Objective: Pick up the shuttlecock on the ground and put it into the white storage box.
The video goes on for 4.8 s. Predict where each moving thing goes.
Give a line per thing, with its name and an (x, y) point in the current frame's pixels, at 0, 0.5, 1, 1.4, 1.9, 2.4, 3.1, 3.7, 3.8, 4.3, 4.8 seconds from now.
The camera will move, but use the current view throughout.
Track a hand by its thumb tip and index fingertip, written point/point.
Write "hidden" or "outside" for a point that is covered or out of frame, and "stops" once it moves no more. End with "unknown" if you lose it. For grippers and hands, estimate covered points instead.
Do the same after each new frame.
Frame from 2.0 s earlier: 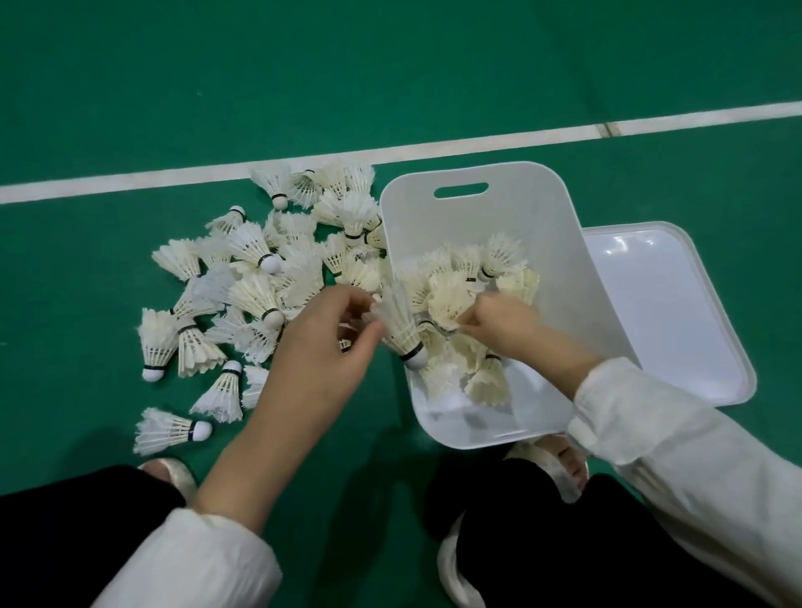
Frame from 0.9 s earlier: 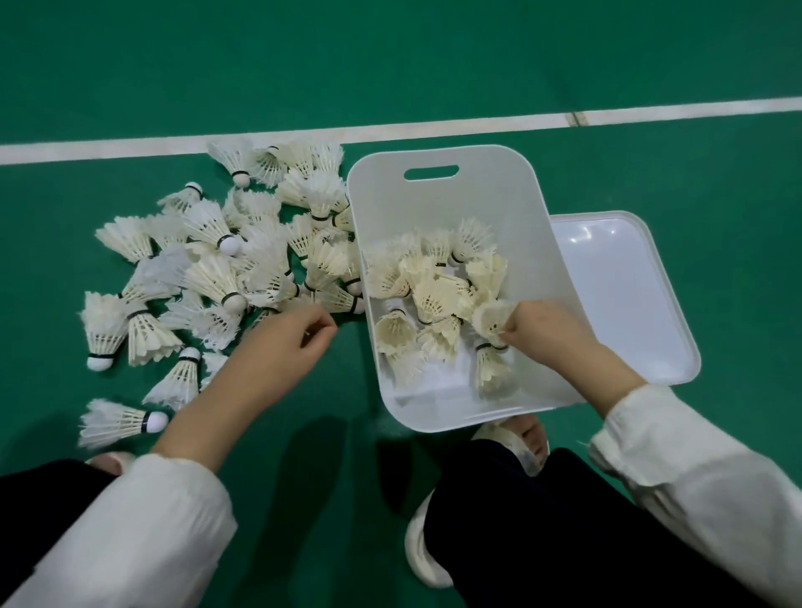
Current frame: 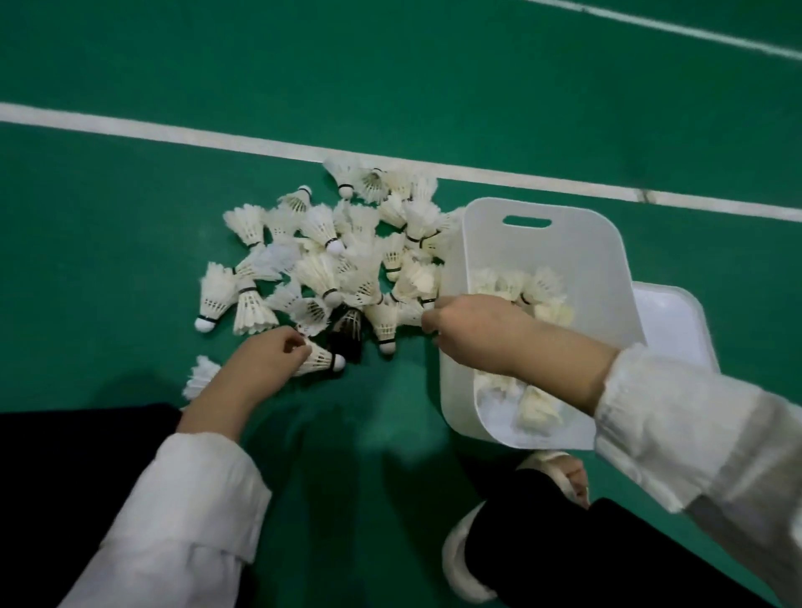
black shuttlecock: (347, 332) (347, 332) (339, 323) (339, 320) (328, 358) (340, 361) (439, 224) (503, 303) (490, 312) (477, 325) (485, 326)
frayed white shuttlecock: (318, 359) (318, 359) (320, 354) (308, 362) (302, 437) (289, 397) (342, 346) (434, 385) (439, 380) (454, 372) (459, 349)
white shuttlecock with red inside: (272, 352) (272, 352) (272, 352) (272, 352) (272, 352) (258, 353) (349, 286) (440, 332) (446, 327) (461, 320) (484, 298)
left hand: (311, 345)/(308, 347) (294, 352)/(291, 353) (310, 353)/(307, 355) (299, 370)/(302, 378) (292, 384)/(277, 376) (264, 365)/(277, 370) (339, 306)/(344, 298) (430, 362)/(433, 352) (433, 358)/(440, 346) (456, 351)/(455, 343) (461, 341)/(464, 295)
right hand: (442, 325)/(427, 321) (355, 343)/(335, 331) (352, 333)/(344, 327) (335, 315)/(338, 318) (321, 370)/(324, 358) (343, 369)/(347, 369) (447, 236)/(451, 237) (514, 323)/(508, 321) (504, 323)/(496, 324) (491, 346)/(475, 327) (497, 311)/(493, 306)

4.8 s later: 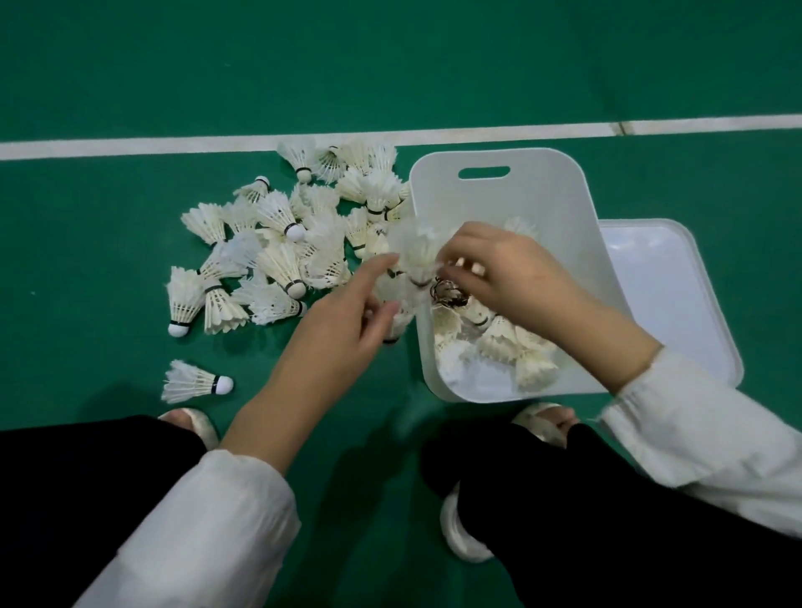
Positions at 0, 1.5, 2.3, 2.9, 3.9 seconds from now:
frayed white shuttlecock: (396, 307) (498, 302) (489, 352) hidden hidden
white shuttlecock with red inside: (417, 251) (450, 348) stops
white shuttlecock with blue inside: (194, 381) (194, 381) (194, 381) (194, 381) (175, 364)
white shuttlecock: (274, 305) (274, 305) (274, 305) (274, 305) (282, 327)
left hand: (402, 299)/(400, 252) (444, 280)/(441, 252) (384, 332)/(381, 330) (172, 290)/(177, 293) (154, 330)/(147, 335)
right hand: (438, 263)/(437, 260) (518, 313)/(512, 307) (496, 343)/(479, 320) (281, 302)/(281, 296) (267, 336)/(266, 339)

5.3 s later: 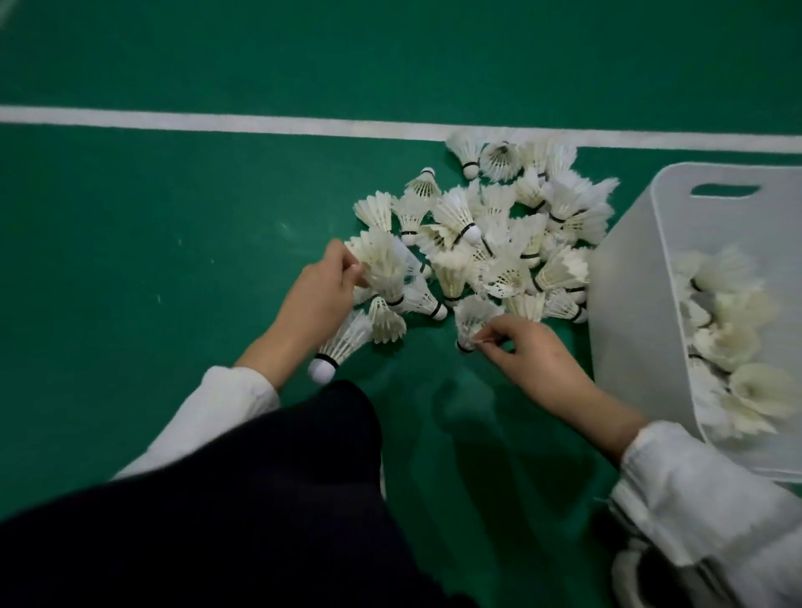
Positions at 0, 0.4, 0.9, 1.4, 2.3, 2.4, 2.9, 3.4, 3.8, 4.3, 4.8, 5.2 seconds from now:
white shuttlecock with blue inside: (341, 346) (393, 316) (596, 248) (704, 297) (732, 386) (794, 354) (764, 291) (784, 347) outside (743, 434) stops
cream shuttlecock: (381, 265) (466, 234) (766, 195) outside (794, 310) (799, 297) (696, 327) (705, 332) (712, 336) stops
white shuttlecock: (475, 321) (550, 288) outside (728, 280) (725, 291) (724, 292) stops
left hand: (363, 262)/(356, 271) (457, 245)/(455, 252) (768, 203)/(736, 212) outside/(799, 240) outside/(801, 297) outside/(793, 270) (771, 310)/(762, 309) (780, 367)/(770, 362) outside (722, 318)/(689, 321) (482, 367)/(462, 365) (440, 373)/(427, 370)
right hand: (478, 340)/(472, 344) (559, 306)/(556, 306) outside (743, 296)/(719, 300) (782, 327)/(778, 326) outside/(795, 319) (707, 352)/(695, 341) outside/(800, 337) outside (766, 408)/(755, 420) (688, 343)/(685, 349) (486, 387)/(500, 385)

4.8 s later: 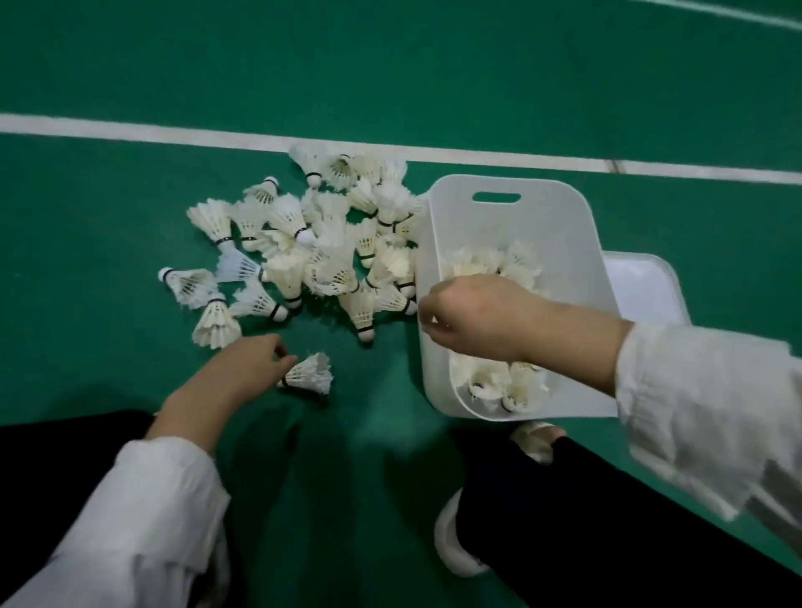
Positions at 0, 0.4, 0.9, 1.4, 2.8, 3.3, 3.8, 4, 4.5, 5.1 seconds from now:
ragged white shuttlecock: (307, 374) (303, 370) (313, 307) (301, 315) (295, 316) (311, 246) (503, 234) (494, 302) (484, 340) (484, 340)
worn white shuttlecock: (257, 301) (257, 301) (257, 301) (257, 301) (216, 377) (221, 333) (322, 303) (356, 329) (367, 316) (438, 253)
cream shuttlecock: (215, 322) (215, 322) (215, 322) (215, 322) (237, 302) (256, 275) (400, 259) (436, 279) (452, 268) (533, 218)
left hand: (296, 356)/(284, 357) (269, 368)/(260, 367) (296, 317)/(293, 324) (240, 288)/(227, 277) (230, 310)/(218, 285) (233, 264)/(239, 270) (390, 239)/(385, 248) (425, 262)/(419, 274) (438, 251)/(433, 261) (438, 203)/(448, 224)
right hand: (424, 313)/(434, 319) (311, 376)/(332, 373) (307, 320)/(310, 325) (302, 324)/(304, 328) (294, 323)/(295, 324) (319, 243)/(322, 248) (506, 244)/(508, 252) (495, 311)/(493, 313) (485, 338)/(477, 318) (531, 239)/(522, 240)

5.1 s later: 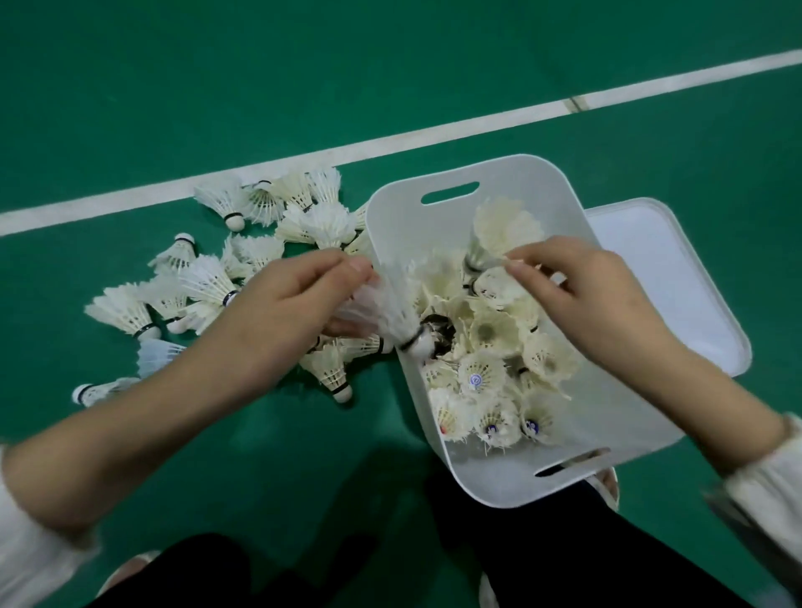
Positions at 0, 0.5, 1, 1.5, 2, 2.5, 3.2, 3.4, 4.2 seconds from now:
worn white shuttlecock: (388, 313) (401, 285) (397, 263) (400, 240) (397, 252) hidden hidden hidden hidden
cream shuttlecock: (501, 233) (462, 266) hidden hidden hidden (454, 257) stops
cream shuttlecock: (328, 371) (328, 371) (328, 371) (328, 371) (328, 371) (327, 401) (233, 413) (245, 399) (238, 402)
cream shuttlecock: (217, 355) (217, 355) (217, 355) (217, 355) (217, 355) (217, 355) (217, 355) (207, 360) (120, 477)
left hand: (364, 260)/(387, 282) (390, 299)/(387, 299) (386, 275)/(385, 272) (332, 354)/(333, 326) (319, 372)/(325, 351) (327, 387)/(322, 365) (185, 403)/(191, 386) (154, 357)/(150, 336) (82, 416)/(51, 407)
right hand: (505, 258)/(494, 256) (463, 275)/(472, 288) (409, 284)/(395, 260) (413, 250)/(411, 249) (409, 289)/(409, 275) (278, 329)/(297, 327) (229, 427)/(233, 419) (244, 417)/(249, 417) (226, 423)/(238, 421)

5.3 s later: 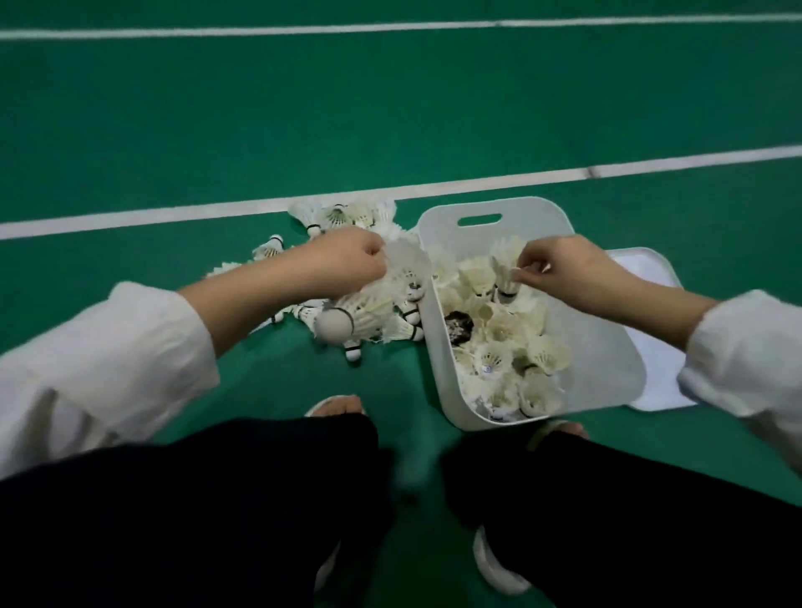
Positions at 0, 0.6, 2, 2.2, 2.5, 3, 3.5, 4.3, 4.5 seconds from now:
cream shuttlecock: (508, 267) (490, 297) (485, 304) stops
cream shuttlecock: (355, 315) (421, 324) (472, 281) (481, 292) (541, 277) (518, 292) (511, 290) (496, 285) (496, 285)
white shuttlecock: (406, 266) (461, 290) (516, 264) stops
white shuttlecock: (345, 334) (345, 334) (345, 334) (345, 334) (345, 334) (345, 334) (345, 334) (354, 340) (343, 356)
cream shuttlecock: (379, 297) (379, 297) (379, 297) (379, 297) (379, 297) (379, 297) (379, 297) (374, 313) (377, 310)
left hand: (380, 262)/(382, 272) (460, 253)/(457, 259) (471, 287)/(473, 286) (481, 288)/(480, 288) (440, 277)/(450, 266) (367, 341)/(367, 339) (341, 329)/(342, 330) (354, 328)/(346, 330) (343, 326)/(335, 324)
right hand: (509, 272)/(518, 272) (483, 300)/(486, 302) (534, 268)/(529, 244) (489, 311)/(478, 278) (540, 288)/(537, 283) (528, 303)/(522, 299) (446, 273)/(443, 273) (376, 311)/(378, 317) (377, 305)/(381, 311)

